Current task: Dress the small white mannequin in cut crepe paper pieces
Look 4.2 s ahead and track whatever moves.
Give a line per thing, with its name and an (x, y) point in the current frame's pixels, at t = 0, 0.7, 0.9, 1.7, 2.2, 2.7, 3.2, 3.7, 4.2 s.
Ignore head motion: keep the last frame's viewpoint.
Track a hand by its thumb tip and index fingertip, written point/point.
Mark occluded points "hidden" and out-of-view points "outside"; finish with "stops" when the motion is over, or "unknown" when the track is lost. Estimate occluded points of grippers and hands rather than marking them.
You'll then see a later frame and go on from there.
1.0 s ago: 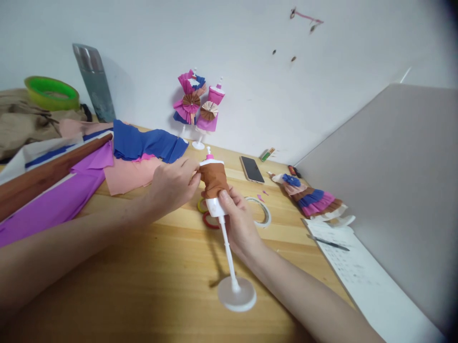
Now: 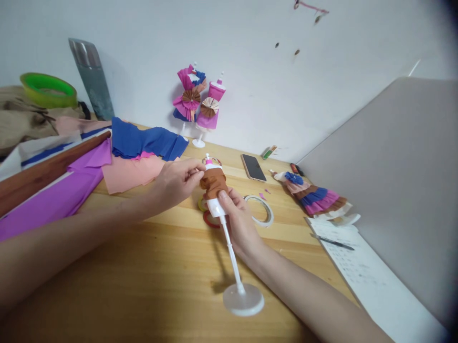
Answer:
small white mannequin on a stand: (215, 207) (212, 210) (212, 210) (210, 215) (209, 216) (203, 224) (189, 248) (193, 239) (196, 235)
brown crepe paper piece: (213, 183) (211, 187) (211, 188) (204, 193) (200, 192) (184, 206) (168, 230) (174, 231) (177, 241)
left hand: (199, 171)/(203, 175) (201, 184)/(198, 182) (200, 185)/(198, 185) (197, 185)/(195, 183) (188, 185)/(187, 183) (181, 168)/(171, 173) (159, 217)/(174, 212) (157, 224)/(179, 216) (177, 199)/(171, 202)
right hand: (219, 191)/(219, 194) (214, 194)/(215, 197) (215, 193)/(214, 198) (210, 198)/(210, 202) (208, 199)/(208, 201) (187, 231)/(192, 211) (192, 261)/(186, 224) (210, 245)/(192, 225) (223, 237)/(195, 220)

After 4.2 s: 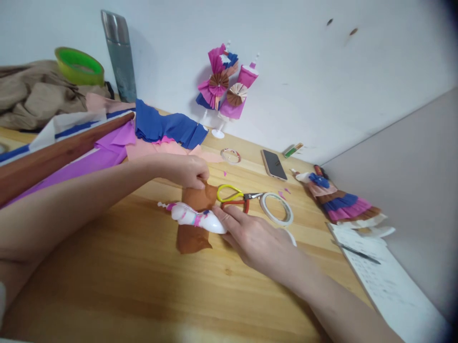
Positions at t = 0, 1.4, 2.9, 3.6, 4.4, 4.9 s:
brown crepe paper piece: (195, 225) (199, 236) (203, 235) (203, 234) stops
left hand: (196, 185)/(191, 186) (199, 193)/(195, 193) (199, 194)/(194, 193) (199, 200)/(193, 199) stops
right hand: (241, 228)/(213, 208) (225, 222)/(210, 210) (241, 213)/(219, 200) (213, 223)/(206, 210) (212, 223)/(210, 215) (211, 223)/(207, 206)

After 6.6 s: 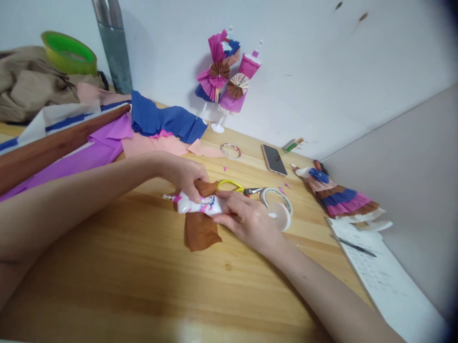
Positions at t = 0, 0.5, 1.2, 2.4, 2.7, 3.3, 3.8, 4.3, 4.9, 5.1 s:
small white mannequin on a stand: (213, 206) (219, 208) (237, 188) (233, 170) (225, 177) (214, 184) (216, 171) (225, 160) (230, 159) (230, 161)
brown crepe paper piece: (202, 222) (202, 225) (205, 186) (230, 161) (230, 161) (234, 174) (239, 154) (250, 132) (257, 133) (255, 134)
left hand: (196, 202)/(194, 197) (197, 203)/(193, 199) (212, 150)/(214, 157) unknown
right hand: (214, 217)/(225, 220) (210, 228)/(212, 178) (228, 192)/(233, 161) (238, 159)/(225, 157) (234, 163)/(225, 168) (218, 184)/(218, 180) (261, 171)/(262, 135) (262, 132)/(260, 123) (278, 121)/(271, 133) (276, 122)/(267, 129)

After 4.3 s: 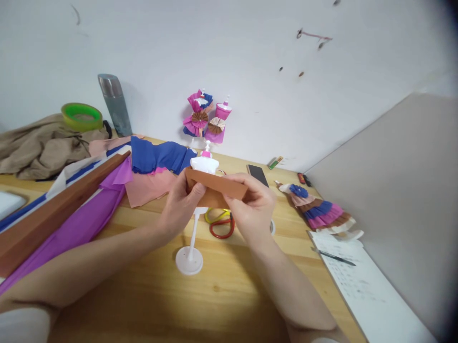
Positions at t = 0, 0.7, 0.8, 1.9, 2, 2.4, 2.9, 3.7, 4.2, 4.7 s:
small white mannequin on a stand: (200, 209) (204, 207) (205, 208) (199, 206) (200, 206) (203, 207) (207, 214) (208, 213) (209, 215) (202, 205)
brown crepe paper piece: (215, 189) (221, 189) (220, 188) (212, 182) (212, 182) (212, 183) (213, 188) (213, 186) (216, 187) (213, 178)
left hand: (208, 177)/(203, 180) (221, 183)/(209, 177) (222, 185)/(212, 177) (213, 176)/(211, 174) (213, 176)/(215, 175) (216, 181)/(216, 179) (220, 191)/(217, 182) (222, 189)/(216, 183) (223, 194)/(219, 189) (213, 178)/(209, 179)
right hand: (223, 188)/(219, 185) (232, 181)/(229, 189) (233, 180)/(228, 184) (222, 183)/(223, 192) (219, 182)/(225, 195) (217, 182)/(221, 194) (209, 193)/(222, 197) (229, 189)/(231, 193) (234, 185)/(232, 189) (227, 181)/(229, 182)

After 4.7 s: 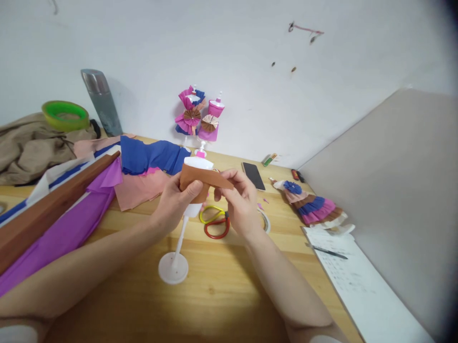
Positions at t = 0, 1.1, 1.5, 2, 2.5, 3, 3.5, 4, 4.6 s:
small white mannequin on a stand: (192, 209) (188, 202) (168, 203) (162, 204) stops
brown crepe paper piece: (204, 179) (213, 179) (214, 193) (189, 188) (185, 175) (182, 175) (184, 174) (189, 183) (174, 160)
scissors with yellow and red handles: (218, 218) (218, 218) (218, 218) (214, 220) (210, 225) (202, 210) (217, 184) (214, 184) (203, 194)
left hand: (204, 179)/(201, 180) (197, 195)/(197, 185) (187, 186)/(179, 190) (196, 179)/(194, 179) (176, 162)/(179, 157) (179, 163)/(180, 159) (174, 158)/(188, 160) (194, 183)/(198, 176) (180, 160)/(180, 156)
right hand: (219, 182)/(221, 182) (222, 177)/(223, 179) (227, 182)/(220, 177) (212, 217)/(209, 216) (209, 220)/(211, 221) (208, 212)/(205, 205) (212, 184)/(213, 179) (203, 186)/(212, 178) (200, 193)/(195, 187)

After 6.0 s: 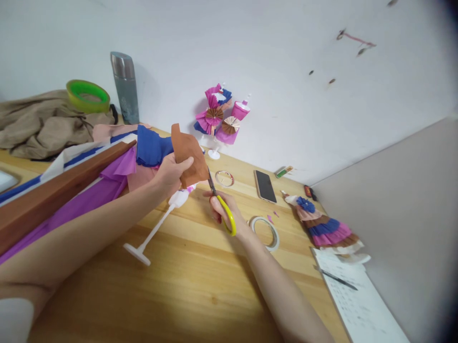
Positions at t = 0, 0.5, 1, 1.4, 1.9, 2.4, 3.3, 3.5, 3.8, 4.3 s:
brown crepe paper piece: (190, 157) (189, 157) (190, 158) (190, 158) (191, 163) (195, 167) (196, 168) (196, 168) (197, 169) (200, 170)
left hand: (198, 159)/(196, 155) (198, 158)/(195, 155) (199, 159)/(197, 156) (199, 159)/(198, 156) (202, 163)/(199, 160) (205, 170)/(200, 168) (208, 172)/(204, 166) (207, 172)/(203, 166) (205, 171)/(203, 169) (207, 174)/(206, 171)
right hand: (209, 196)/(203, 199) (209, 196)/(204, 200) (210, 195)/(206, 203) (206, 197)/(207, 205) (211, 194)/(208, 202) (212, 194)/(207, 203) (213, 193)/(206, 202) (212, 192)/(206, 203) (212, 193)/(206, 204) (216, 191)/(212, 205)

